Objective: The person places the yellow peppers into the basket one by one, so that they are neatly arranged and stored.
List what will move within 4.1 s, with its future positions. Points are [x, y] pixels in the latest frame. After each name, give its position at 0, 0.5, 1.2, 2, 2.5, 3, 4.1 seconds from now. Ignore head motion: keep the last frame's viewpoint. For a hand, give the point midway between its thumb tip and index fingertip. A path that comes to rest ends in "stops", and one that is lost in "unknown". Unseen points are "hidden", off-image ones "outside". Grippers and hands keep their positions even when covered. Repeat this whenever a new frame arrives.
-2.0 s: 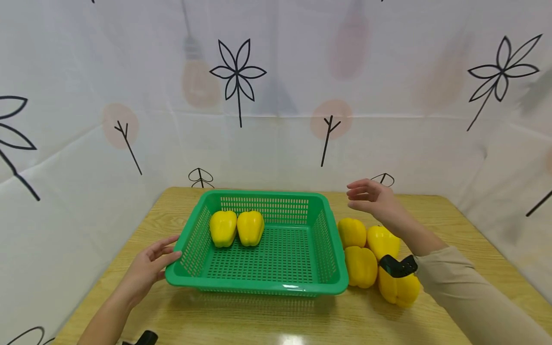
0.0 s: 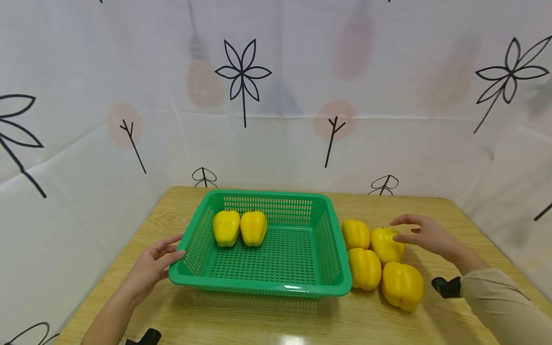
yellow bell pepper: [387, 244] [387, 244] [387, 243] [392, 234] [391, 224] [388, 216] [361, 207]
right hand: [400, 232] [399, 237] [400, 236] [410, 226] [410, 218] [408, 212] [381, 203]

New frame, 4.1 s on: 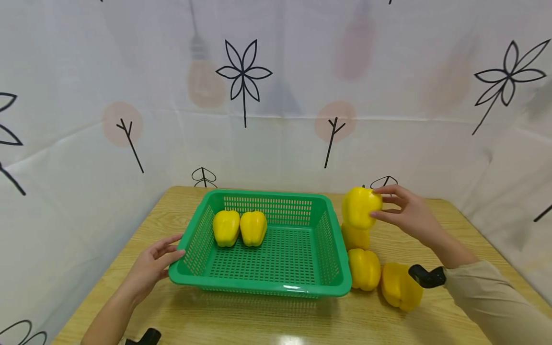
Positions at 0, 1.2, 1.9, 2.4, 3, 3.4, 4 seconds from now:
yellow bell pepper: [361, 208] [326, 202] [305, 200] [290, 202] [280, 211] [279, 221] [279, 229]
right hand: [381, 204] [344, 197] [322, 193] [305, 196] [292, 204] [290, 213] [287, 222]

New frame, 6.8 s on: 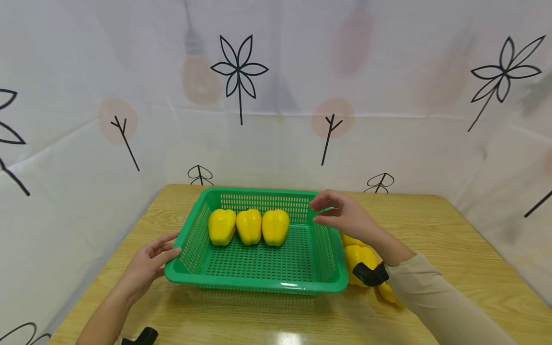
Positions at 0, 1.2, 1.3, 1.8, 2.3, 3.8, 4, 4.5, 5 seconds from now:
yellow bell pepper: [389, 293] [389, 293] [389, 293] [389, 293] [389, 293] [397, 276] [397, 275] [398, 267] [401, 259]
right hand: [321, 214] [361, 228] [364, 228] [379, 237] [393, 247] [406, 269] [406, 268] [409, 261] [414, 254]

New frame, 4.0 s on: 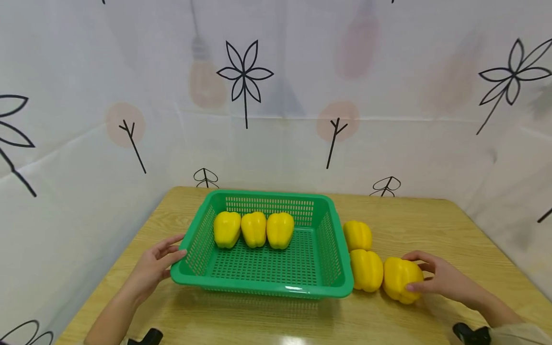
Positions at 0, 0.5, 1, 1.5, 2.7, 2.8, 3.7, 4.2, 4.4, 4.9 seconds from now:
yellow bell pepper: [403, 280] [404, 272] [407, 264] [402, 254] [371, 232] [366, 231] [329, 222] [312, 218] [305, 216] [282, 218]
right hand: [413, 273] [416, 266] [421, 259] [416, 249] [382, 230] [379, 228] [342, 218] [323, 214] [316, 213] [291, 214]

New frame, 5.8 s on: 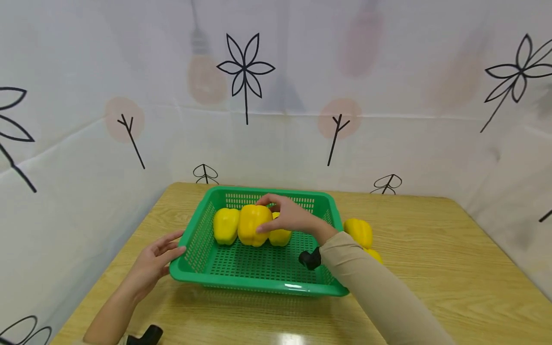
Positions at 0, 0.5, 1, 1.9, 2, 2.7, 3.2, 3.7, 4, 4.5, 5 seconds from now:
yellow bell pepper: [254, 225] [247, 243] [240, 260] [229, 259] [226, 259] [221, 258] stops
right hand: [262, 220] [254, 237] [246, 255] [243, 252] [240, 252] [245, 237] [259, 225] [286, 221] [303, 221] [328, 224] [346, 229]

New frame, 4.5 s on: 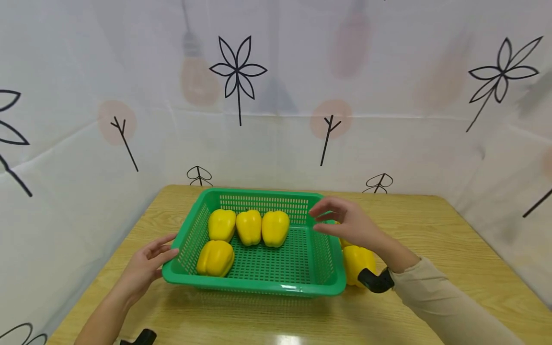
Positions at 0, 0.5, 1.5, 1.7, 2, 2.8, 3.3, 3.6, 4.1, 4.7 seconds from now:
yellow bell pepper: [360, 265] [360, 265] [360, 265] [360, 265] [360, 265] [359, 267] [359, 269] [360, 265] [366, 250] [364, 240]
right hand: [321, 223] [339, 227] [359, 239] [362, 242] [364, 249] [365, 260] [365, 261] [368, 257] [374, 243] [372, 233]

